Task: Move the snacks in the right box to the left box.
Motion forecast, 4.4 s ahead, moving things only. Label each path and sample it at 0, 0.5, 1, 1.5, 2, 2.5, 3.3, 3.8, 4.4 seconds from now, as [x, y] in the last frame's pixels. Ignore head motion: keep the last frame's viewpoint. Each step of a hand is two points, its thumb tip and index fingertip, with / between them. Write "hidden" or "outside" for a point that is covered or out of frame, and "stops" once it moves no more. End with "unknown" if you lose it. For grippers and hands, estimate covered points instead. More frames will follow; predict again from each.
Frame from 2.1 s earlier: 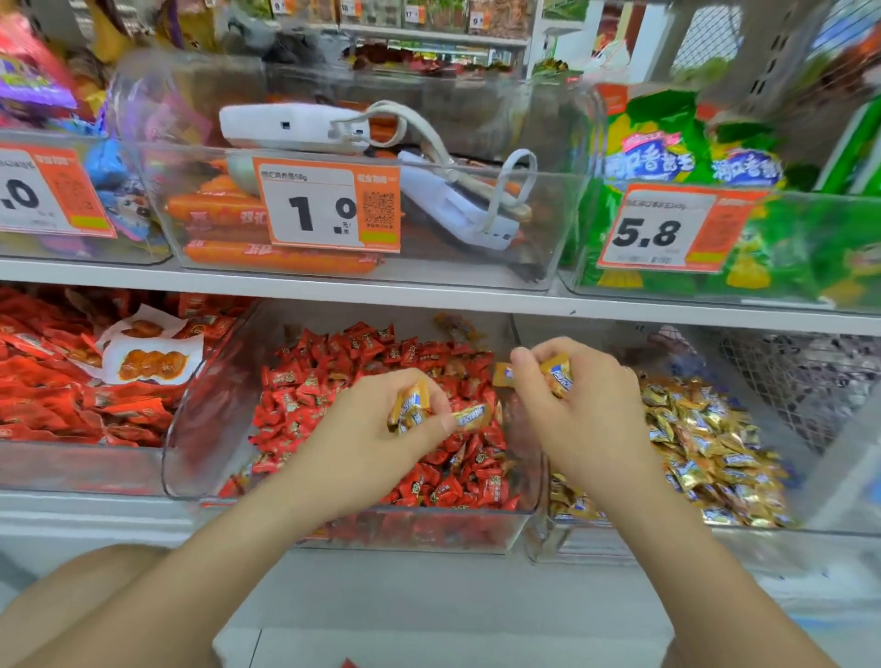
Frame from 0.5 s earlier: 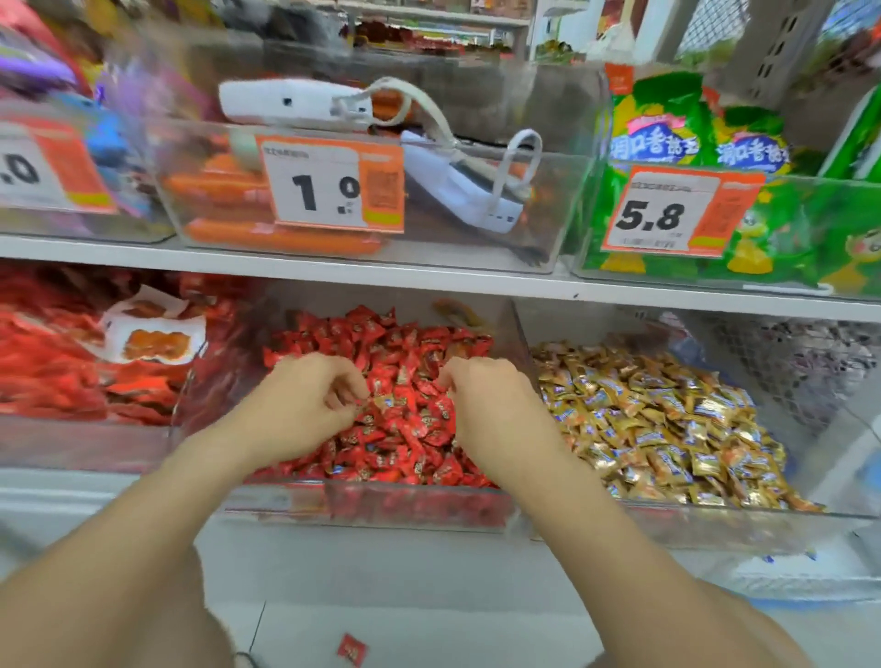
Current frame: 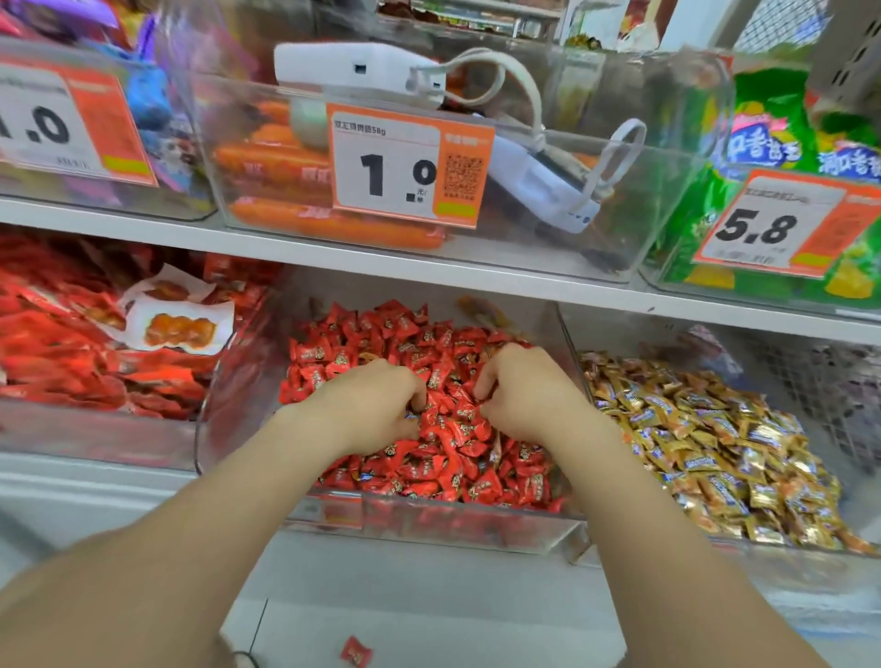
bunch of gold-wrapped candies: hidden hidden [483, 427] [464, 416] hidden hidden hidden [463, 433] [473, 440]
left hand: [419, 427]/[422, 403] [419, 430]/[400, 426] [466, 498]/[453, 476] [394, 448]/[372, 432] [376, 468]/[375, 438] [370, 395]/[332, 424] [425, 501]/[428, 480] [366, 446]/[364, 412] [392, 479]/[400, 487]
right hand: [495, 406]/[480, 399] [516, 454]/[482, 446] [478, 432]/[484, 443] [481, 410]/[480, 413] [442, 410]/[444, 446] [426, 501]/[420, 472] [429, 504]/[442, 487] [461, 411]/[501, 430] [451, 456]/[462, 476]

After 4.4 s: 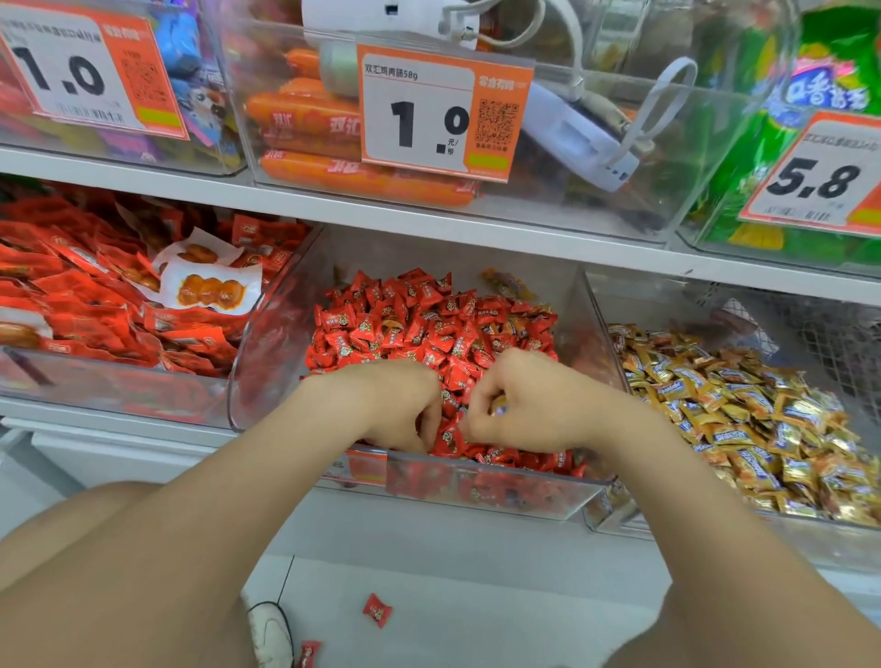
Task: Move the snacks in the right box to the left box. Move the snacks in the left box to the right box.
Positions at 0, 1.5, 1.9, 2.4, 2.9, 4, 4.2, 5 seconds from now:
bunch of gold-wrapped candies: [497, 405] [511, 356] [565, 342] hidden hidden hidden hidden hidden
gold-wrapped candy: hidden hidden [488, 362] [772, 407] hidden hidden hidden hidden
left hand: [415, 442]/[423, 450] [451, 445]/[443, 451] [481, 359]/[472, 382] [770, 411]/[748, 429] [750, 422]/[725, 391] [438, 389]/[360, 329] [453, 399]/[402, 339] [384, 410]/[408, 358]
right hand: [474, 420]/[485, 440] [491, 362]/[505, 390] [569, 321]/[603, 363] [693, 414]/[691, 364] [805, 393]/[772, 380] [474, 323]/[483, 339] [460, 296]/[444, 321] [468, 371]/[466, 356]

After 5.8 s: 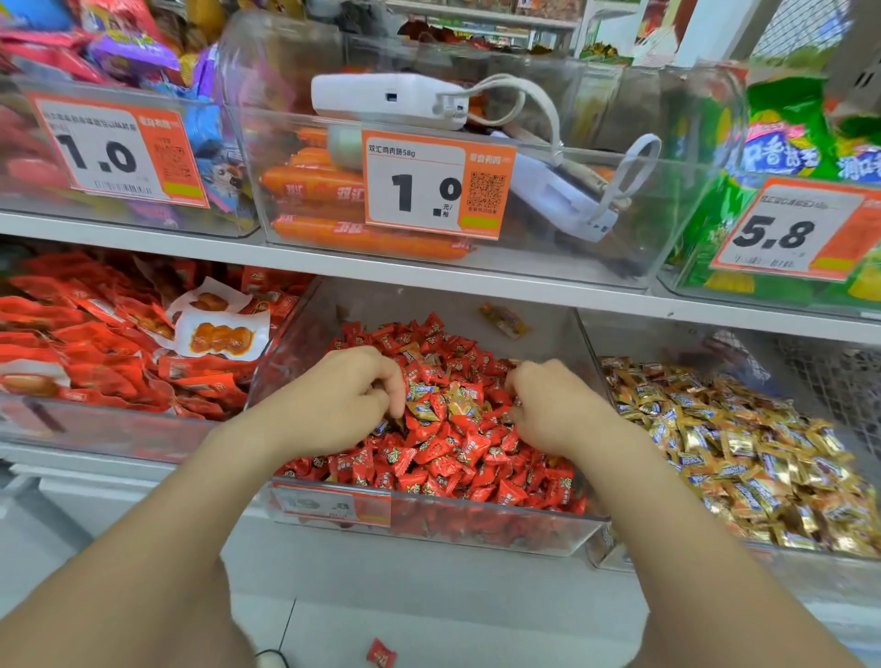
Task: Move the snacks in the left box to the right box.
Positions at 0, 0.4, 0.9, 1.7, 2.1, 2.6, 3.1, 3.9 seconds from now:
bunch of gold-wrapped candies: hidden hidden [477, 390] [469, 376] [476, 381] [433, 389] [435, 399] [438, 415]
bunch of gold-wrapped candies: hidden [407, 410] hidden hidden [400, 405] [394, 409] [387, 413] hidden
left hand: [372, 394]/[397, 417] [437, 433]/[426, 424] [427, 338]/[379, 378] [407, 358]/[394, 380] [403, 416]/[411, 396] [378, 379]/[377, 370] [387, 435]/[395, 398] [399, 405]/[374, 397]
right hand: [519, 410]/[511, 397] [500, 384]/[506, 404] [468, 409]/[454, 380] [463, 391]/[456, 385] [479, 369]/[449, 366] [440, 365]/[431, 386] [432, 367]/[463, 396] [422, 431]/[411, 408]

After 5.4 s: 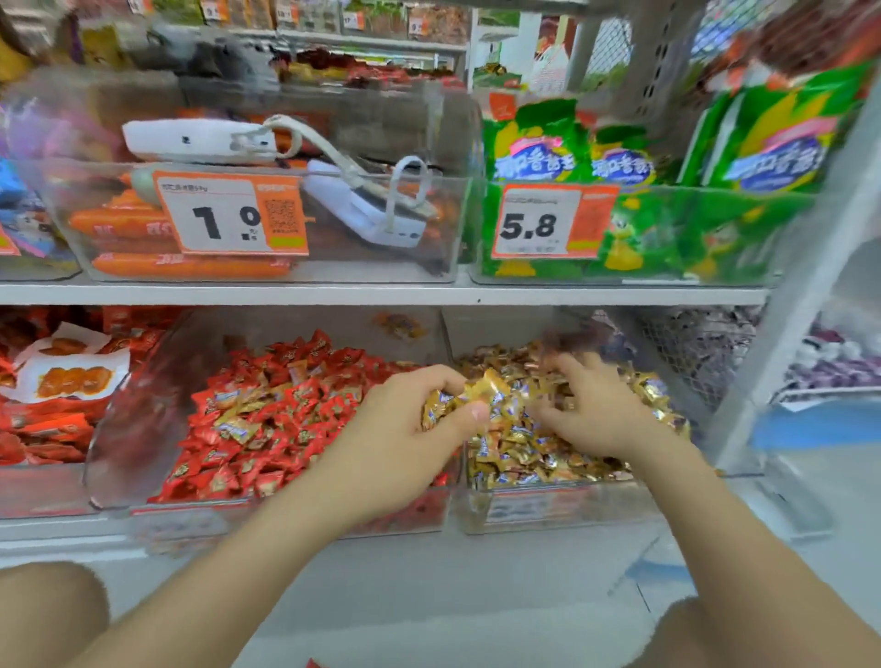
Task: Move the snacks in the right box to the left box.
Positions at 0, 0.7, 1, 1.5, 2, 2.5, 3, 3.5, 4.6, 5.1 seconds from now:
bunch of gold-wrapped candies: hidden hidden hidden hidden [251, 406] [261, 397] hidden hidden [263, 377] [281, 380]
left hand: [485, 403]/[476, 410] [560, 398]/[544, 390] [351, 420]/[336, 430] [251, 426]/[223, 409] [261, 421]/[261, 400] [244, 375]/[250, 390] [221, 398]/[266, 374] [272, 411]/[264, 397] [245, 371]/[263, 398] [294, 382]/[312, 380]
right hand: [530, 403]/[545, 373] [584, 367]/[562, 359] [432, 391]/[405, 389] [343, 387]/[328, 380] [341, 395]/[332, 386] [329, 407]/[331, 388] [308, 407]/[317, 396] [348, 395]/[327, 389] [320, 389]/[341, 394] [357, 386]/[361, 401]

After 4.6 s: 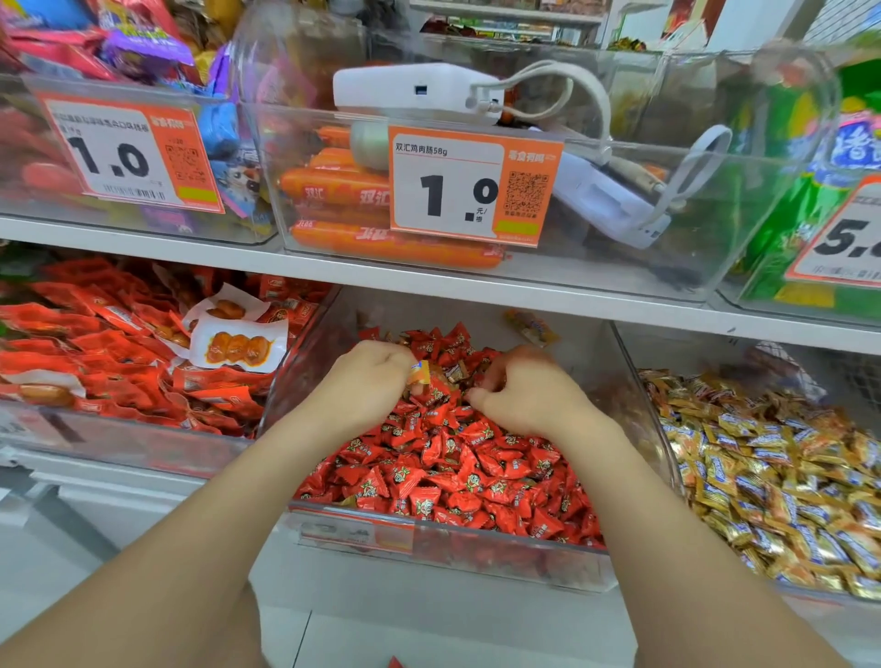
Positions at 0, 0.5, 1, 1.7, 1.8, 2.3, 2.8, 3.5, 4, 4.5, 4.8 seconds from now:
bunch of gold-wrapped candies: [418, 373] [435, 380] hidden hidden hidden [401, 398] [422, 398] [411, 393] [402, 385] hidden hidden
bunch of gold-wrapped candies: hidden hidden hidden [502, 404] [497, 399] [475, 411] [498, 405] [496, 389] [483, 386] [481, 403] [480, 414]
left hand: [400, 363]/[417, 397] [449, 383]/[468, 385] [431, 420]/[476, 405] [458, 419]/[450, 421] [466, 416]/[446, 419] [434, 401]/[421, 415] [434, 386]/[422, 405] [415, 382]/[436, 374] [432, 382]/[424, 364] [448, 329]/[410, 377] [437, 369]/[443, 355]
right hand: [467, 394]/[488, 402] [517, 400]/[520, 418] [524, 429]/[503, 413] [475, 413]/[477, 394] [478, 399]/[479, 390] [467, 419]/[477, 436] [505, 380]/[520, 403] [471, 388]/[459, 407] [459, 390]/[472, 416] [468, 373]/[490, 396] [442, 434]/[473, 440]

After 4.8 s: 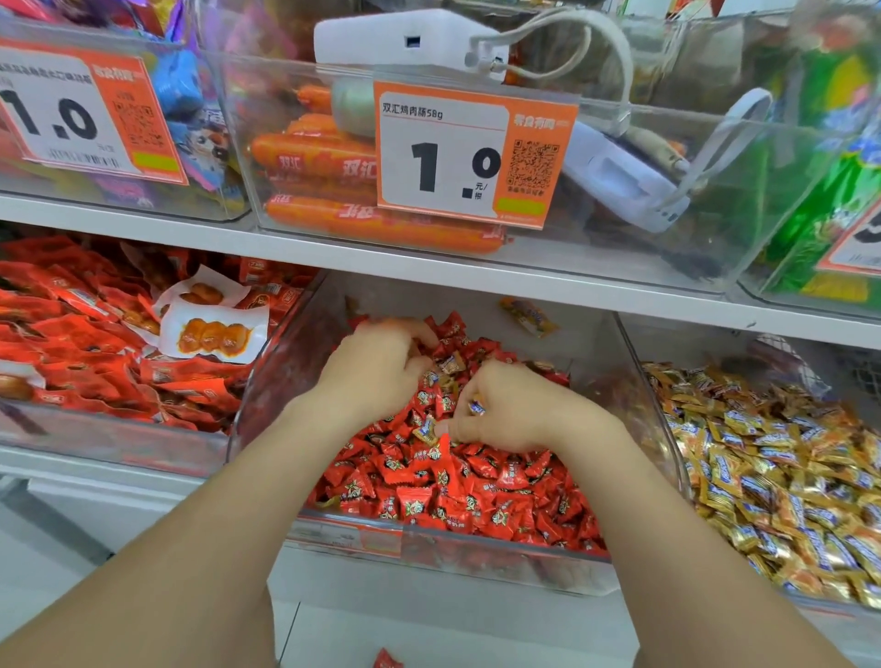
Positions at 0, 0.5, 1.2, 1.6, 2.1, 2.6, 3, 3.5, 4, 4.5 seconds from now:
bunch of gold-wrapped candies: hidden hidden hidden hidden [407, 371] [404, 378] [437, 381] [444, 375] [530, 424] [846, 427]
bunch of gold-wrapped candies: [475, 408] [486, 391] hidden hidden hidden [461, 360] [501, 390] [538, 395] [791, 386] hidden
left hand: [430, 360]/[437, 346] [412, 426]/[402, 422] [421, 393]/[402, 370] [409, 359]/[406, 360] [438, 385]/[399, 392] [412, 388]/[394, 397] [463, 359]/[464, 376] [473, 386]/[455, 390] [553, 433]/[530, 443] [862, 440]/[847, 429]
right hand: [435, 429]/[466, 435] [475, 391]/[486, 404] [431, 413]/[462, 430] [483, 355]/[480, 372] [426, 374]/[467, 367] [436, 373]/[471, 389] [466, 373]/[466, 391] [508, 373]/[496, 382] [744, 370]/[762, 399] outside

